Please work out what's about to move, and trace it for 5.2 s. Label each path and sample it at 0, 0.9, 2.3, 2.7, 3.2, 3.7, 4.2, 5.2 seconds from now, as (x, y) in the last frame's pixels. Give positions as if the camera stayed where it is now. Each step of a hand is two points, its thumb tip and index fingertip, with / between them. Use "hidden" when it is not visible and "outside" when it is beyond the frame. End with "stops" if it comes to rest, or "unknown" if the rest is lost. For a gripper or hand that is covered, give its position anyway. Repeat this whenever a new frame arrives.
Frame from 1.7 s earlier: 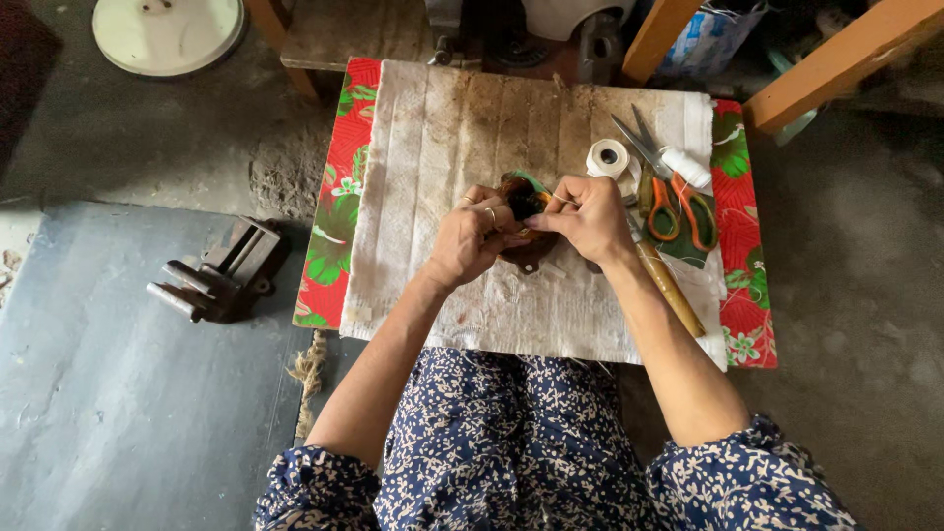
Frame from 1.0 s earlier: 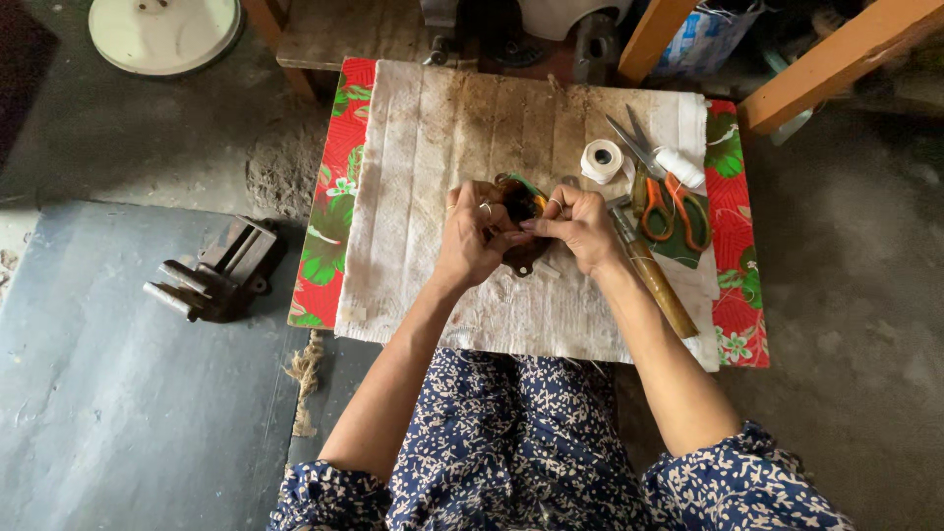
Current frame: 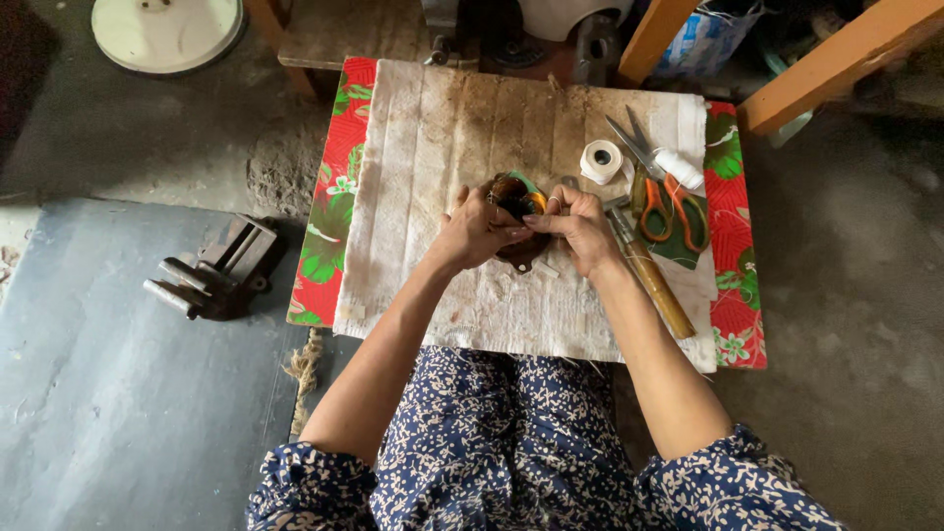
left hand: (523, 239)/(518, 228) (519, 236)/(510, 220) (522, 246)/(519, 222) (550, 312)/(537, 261) (536, 300)/(513, 251) (488, 189)/(474, 201) (477, 185)/(470, 197) (520, 237)/(515, 231)

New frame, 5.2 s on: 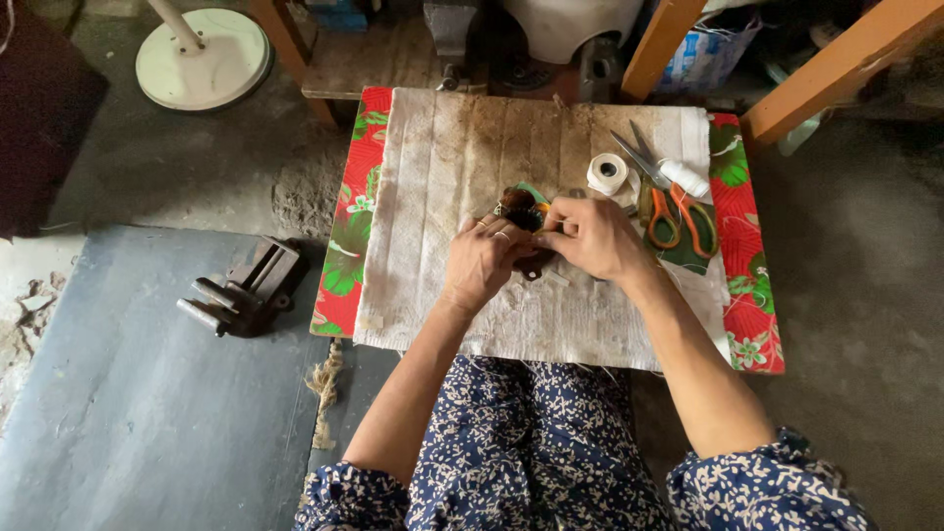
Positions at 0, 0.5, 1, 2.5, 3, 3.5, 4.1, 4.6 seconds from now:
length of thin white thread: hidden (528, 268) (554, 219) (656, 283) stops
left hand: (531, 246)/(525, 241) (521, 249)/(525, 236) (532, 250)/(522, 246) (530, 241)/(520, 242) (526, 235)/(516, 235) (528, 213)/(520, 214) (530, 212)/(520, 213) (534, 230)/(523, 229)
right hand: (544, 240)/(554, 234) (540, 278)/(540, 280) (537, 227)/(553, 220) (540, 250)/(531, 217) (541, 235)/(532, 215) (540, 219)/(535, 201) (533, 226)/(532, 203) (539, 252)/(545, 219)

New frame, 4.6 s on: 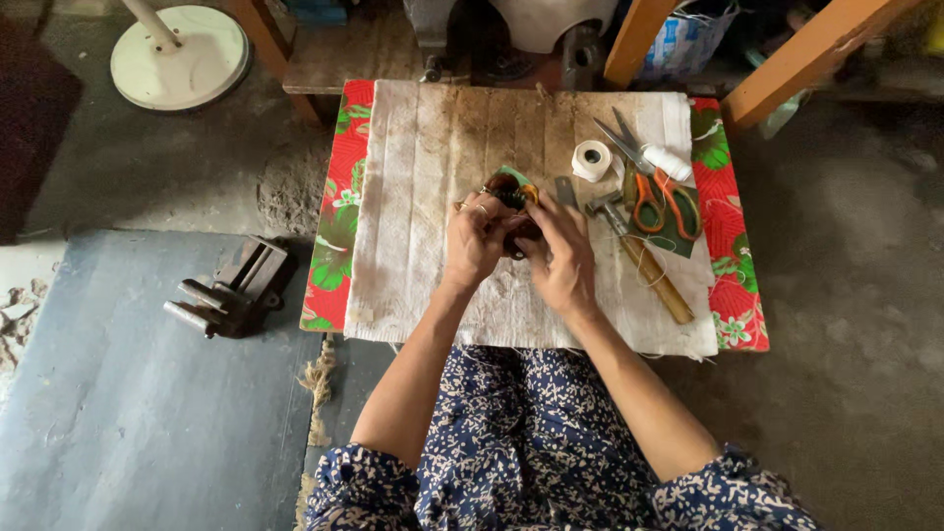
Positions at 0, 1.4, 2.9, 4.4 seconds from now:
length of thin white thread: (643, 260) (573, 279) (586, 286) (542, 262)
right hand: (525, 242)/(529, 208) (593, 234)/(588, 213) (635, 270)/(633, 256) (571, 230)/(572, 238)

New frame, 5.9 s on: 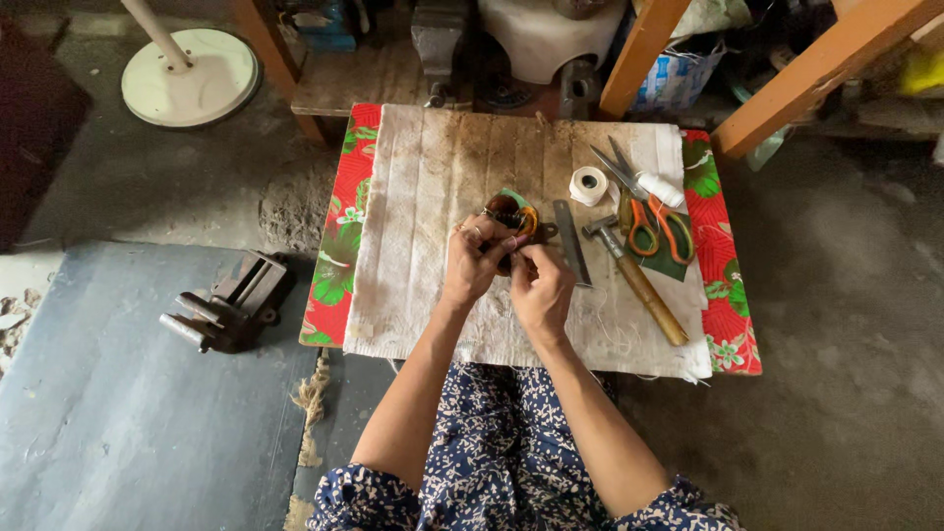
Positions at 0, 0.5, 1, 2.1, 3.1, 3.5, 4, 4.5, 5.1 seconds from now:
right hand: (517, 253)/(522, 253) (562, 217)/(560, 194) (545, 208)/(532, 185) (522, 208)/(523, 200) (547, 209)/(543, 207) (544, 228)/(539, 191) (530, 223)/(526, 195) (538, 217)/(538, 211) (532, 218)/(549, 229)

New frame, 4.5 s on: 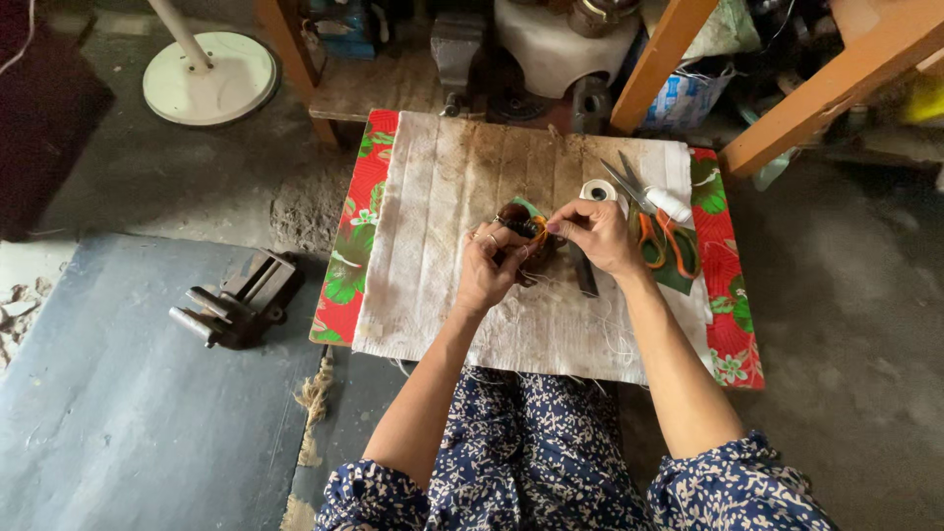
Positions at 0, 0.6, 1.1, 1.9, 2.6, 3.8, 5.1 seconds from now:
right hand: (551, 227)/(550, 222) (545, 228)/(562, 239) (556, 220)/(561, 240) (557, 229)/(554, 221) (560, 233)/(553, 225) (556, 223)/(561, 217) (564, 228)/(565, 215)

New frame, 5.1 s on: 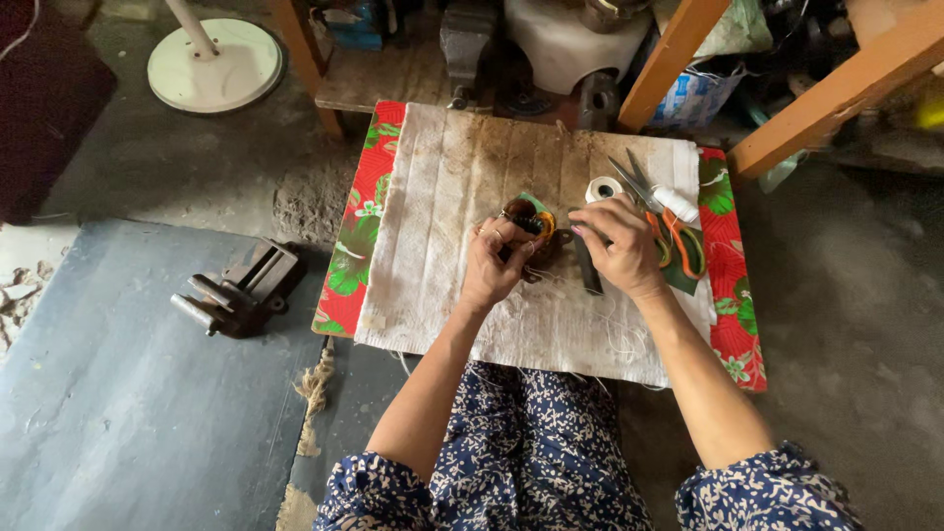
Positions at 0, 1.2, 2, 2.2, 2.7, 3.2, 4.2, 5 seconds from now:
right hand: (575, 226)/(576, 214) (574, 223)/(577, 205) (563, 221)/(575, 232) (566, 220)/(572, 234) (572, 215)/(571, 225) (577, 228)/(574, 214) (573, 236)/(571, 223) (591, 212)/(590, 233)

